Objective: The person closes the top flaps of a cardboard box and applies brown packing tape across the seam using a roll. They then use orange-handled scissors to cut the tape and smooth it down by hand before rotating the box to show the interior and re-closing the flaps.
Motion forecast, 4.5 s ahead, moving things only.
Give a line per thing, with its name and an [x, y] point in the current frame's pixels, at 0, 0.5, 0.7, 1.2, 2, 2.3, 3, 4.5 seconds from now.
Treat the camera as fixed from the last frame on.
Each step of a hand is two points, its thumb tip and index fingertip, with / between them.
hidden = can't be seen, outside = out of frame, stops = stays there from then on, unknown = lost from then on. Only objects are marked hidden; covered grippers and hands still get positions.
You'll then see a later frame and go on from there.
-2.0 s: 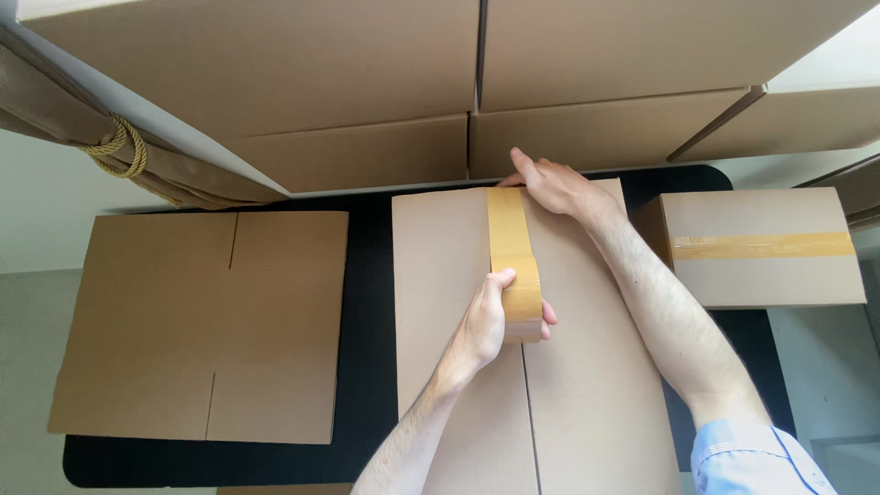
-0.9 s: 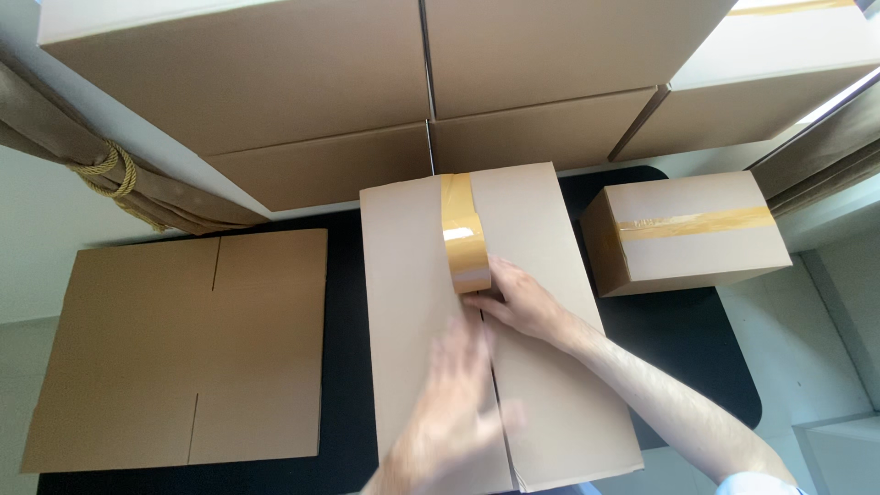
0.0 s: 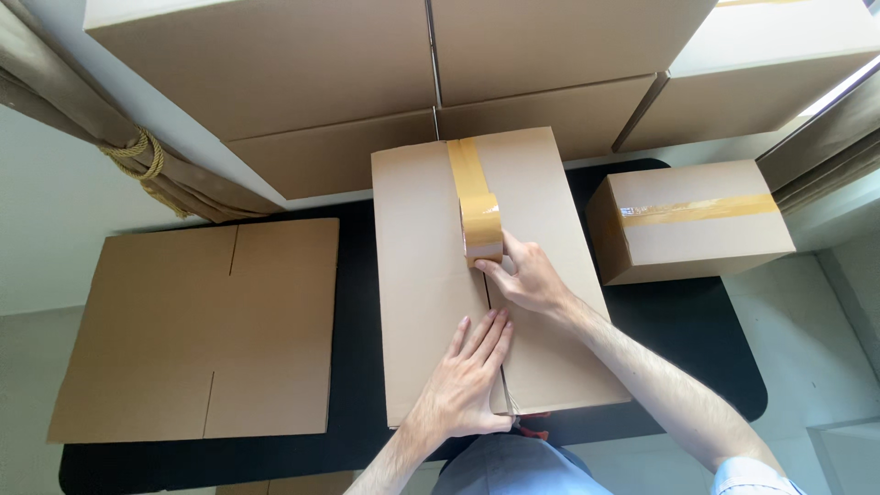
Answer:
roll of brown packing tape: [481, 230] [488, 257] [488, 262] [496, 281] [502, 313] [513, 332] [516, 372] [518, 413]
left hand: [515, 418]/[512, 322] [510, 408]/[506, 314] [512, 409]/[506, 315] [510, 403]/[512, 319] [518, 402]/[514, 328] [516, 400]/[515, 323] [508, 371]/[506, 309] [502, 343]/[497, 311]
right hand: [480, 262]/[477, 246] [486, 264]/[479, 262] [489, 272]/[478, 264] [489, 285]/[489, 286] [484, 332]/[494, 318] [498, 334]/[494, 330] [527, 354]/[506, 367] [532, 398]/[521, 411]

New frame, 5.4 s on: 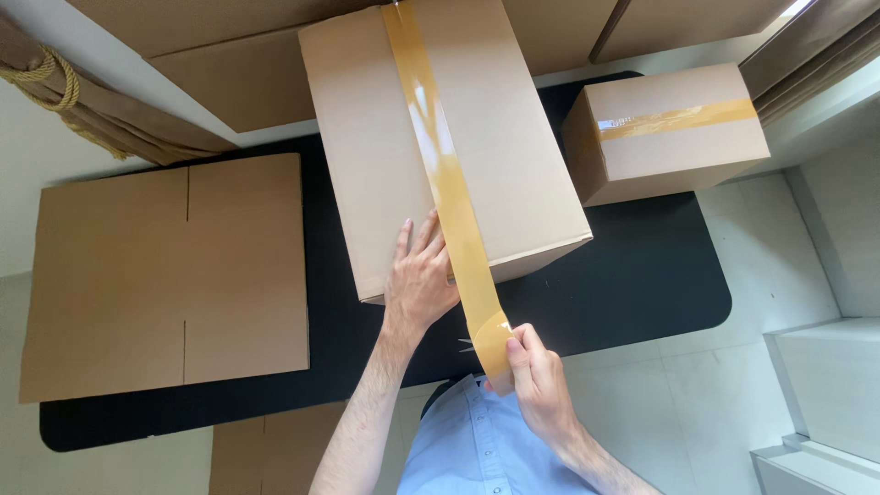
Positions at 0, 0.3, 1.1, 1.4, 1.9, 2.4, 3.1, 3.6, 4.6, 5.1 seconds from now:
roll of brown packing tape: [496, 353] [497, 359] [489, 352] [487, 341] [481, 328] stops
orange-handled scissors: [467, 345] [467, 345] [467, 345] [467, 345] [467, 345] [467, 345] [509, 340] [512, 350] [531, 340] [584, 343]
left hand: [479, 269]/[467, 226] [475, 267]/[465, 228] [457, 246]/[419, 203] [487, 257]/[424, 202] [488, 277]/[423, 206] [489, 278]/[426, 209] [523, 365]/[522, 374] [503, 357]/[504, 356] [532, 361]/[530, 363] [538, 375]/[554, 370]
right hand: [511, 338]/[501, 355] [512, 342]/[509, 364] [506, 346]/[500, 363] [500, 331]/[482, 348] [491, 331]/[491, 333] [520, 326]/[514, 325] [508, 358]/[503, 335] [519, 363]/[518, 336] [532, 369]/[539, 355] [571, 369]/[565, 355]

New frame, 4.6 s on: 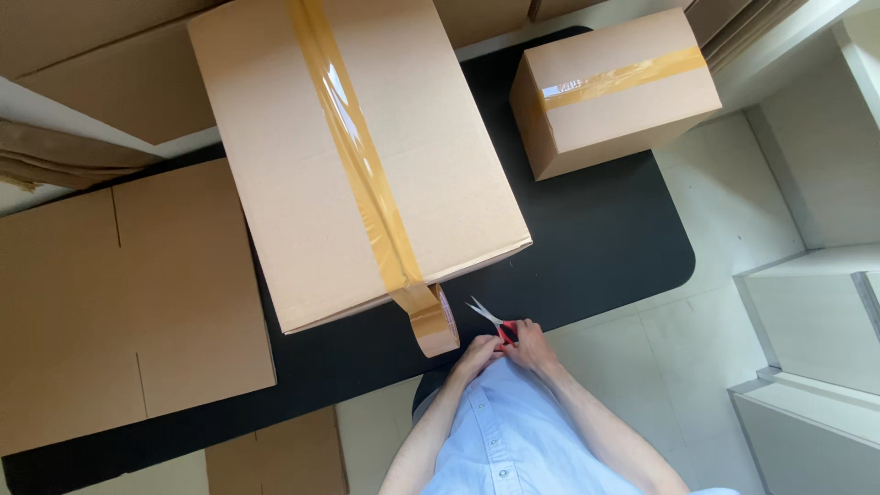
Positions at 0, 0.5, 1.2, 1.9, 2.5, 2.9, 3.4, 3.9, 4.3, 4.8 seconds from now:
roll of brown packing tape: [435, 326] [435, 326] [433, 328] [440, 347] [437, 351] [435, 352] [430, 356] [424, 355] [376, 352] [335, 349]
orange-handled scissors: [496, 325] [539, 331] [516, 318] [484, 315] [463, 314] [464, 312] [465, 315] [473, 317] [473, 314] [467, 311]
left hand: [507, 338]/[506, 339] [503, 364]/[520, 355] [415, 339]/[408, 319] [443, 351]/[444, 333] [448, 351]/[444, 346] [447, 352]/[441, 348] [441, 356]/[434, 350] [438, 361]/[427, 360] [399, 355]/[390, 359] [359, 347]/[353, 354]
right hand: [508, 346]/[514, 331] [540, 348]/[534, 334] [534, 332]/[525, 318] [514, 337]/[519, 306] [496, 332]/[502, 303] [492, 331]/[499, 306] [493, 334]/[498, 312] [500, 340]/[502, 307] [488, 329]/[490, 306] [474, 319]/[480, 306]

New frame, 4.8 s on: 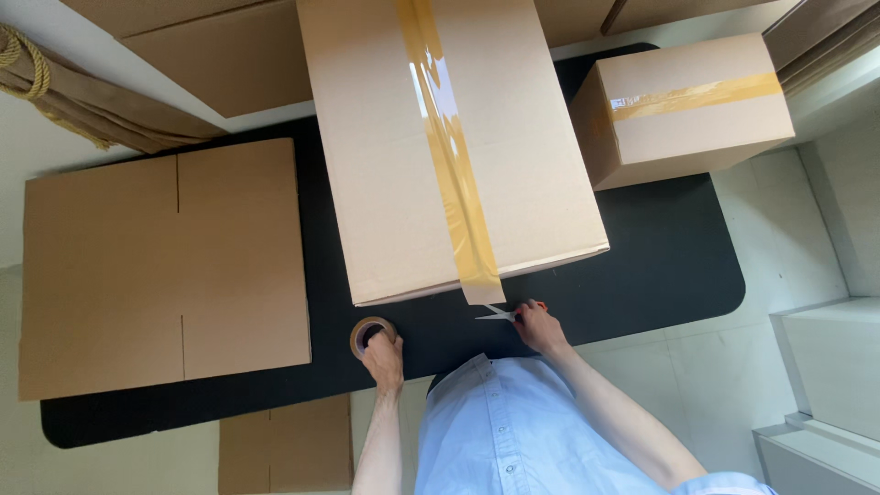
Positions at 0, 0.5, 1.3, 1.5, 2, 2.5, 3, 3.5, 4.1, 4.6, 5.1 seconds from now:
left hand: [398, 339]/[391, 345] [402, 340]/[377, 339] [475, 290]/[487, 299] [476, 292]/[485, 300] [475, 294]/[481, 301] [478, 288]/[482, 289] [469, 299]/[468, 295] [490, 285]/[443, 258] [489, 292]/[435, 267] [483, 295]/[454, 281] [486, 303]/[442, 278]
right hand: [515, 324]/[521, 313] [505, 288]/[498, 294] [497, 288]/[498, 309] [497, 290]/[491, 302] [498, 292]/[500, 313] [497, 292]/[502, 313] [497, 289]/[505, 306] [498, 285]/[503, 305] [497, 281]/[516, 257] [499, 287]/[515, 261] [494, 293]/[512, 259]

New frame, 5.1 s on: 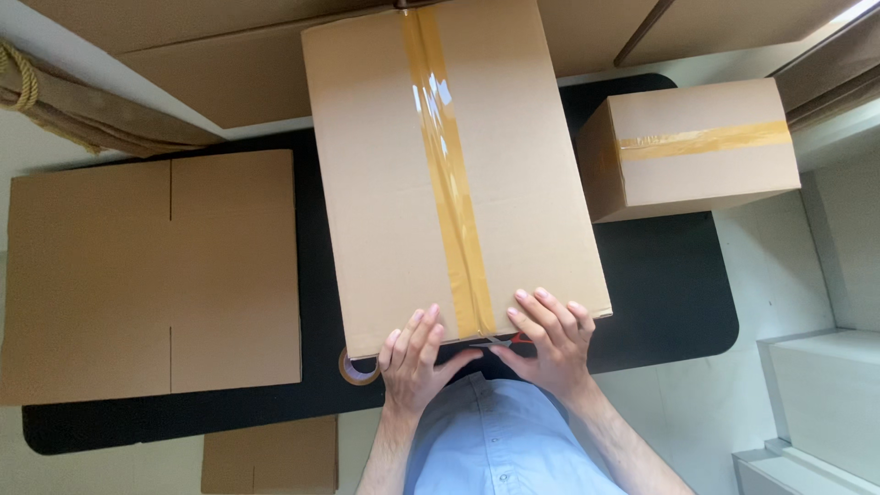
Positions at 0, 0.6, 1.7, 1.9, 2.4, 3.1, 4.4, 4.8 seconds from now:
large cardboard box: [450, 175] [450, 175] [450, 175] [450, 175] [450, 175] [450, 175] [442, 203] [432, 185]
left hand: [481, 349]/[438, 327] [404, 124]/[378, 84] [392, 98]/[375, 59] [394, 99]/[375, 59] [392, 99]/[376, 60] [406, 103]/[399, 70] [319, 318]/[301, 289] [287, 306]/[296, 287]
right hand: [490, 343]/[511, 311] [447, 273]/[435, 207] [420, 194]/[397, 141] [421, 135]/[398, 86] [412, 48]/[391, 4] [470, 142]/[454, 90] [490, 393]/[505, 265] [404, 369]/[372, 332]

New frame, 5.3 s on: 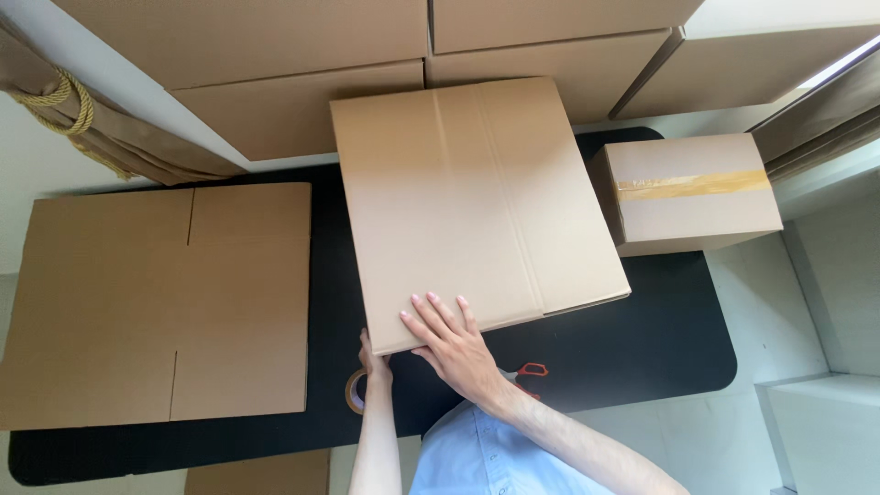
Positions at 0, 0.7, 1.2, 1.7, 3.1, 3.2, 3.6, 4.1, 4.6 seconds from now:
large cardboard box: [474, 213] [481, 208] [479, 211] [490, 219] [532, 221] [519, 220] [497, 225] [472, 242] [480, 247]
left hand: [364, 325]/[374, 327] [424, 263]/[401, 240] [441, 278]/[413, 255] [425, 280]/[382, 261] [389, 289]/[380, 283] [387, 294]/[380, 288] [386, 305]/[387, 298] [339, 406]/[369, 346] [489, 392]/[466, 390]
right hand: [413, 349]/[399, 315] [478, 312]/[465, 287] [582, 263]/[617, 242] [599, 286]/[607, 278] [522, 378]/[496, 314] [516, 379]/[495, 339] [523, 376]/[540, 370] [478, 385]/[514, 381] [487, 400]/[496, 386]

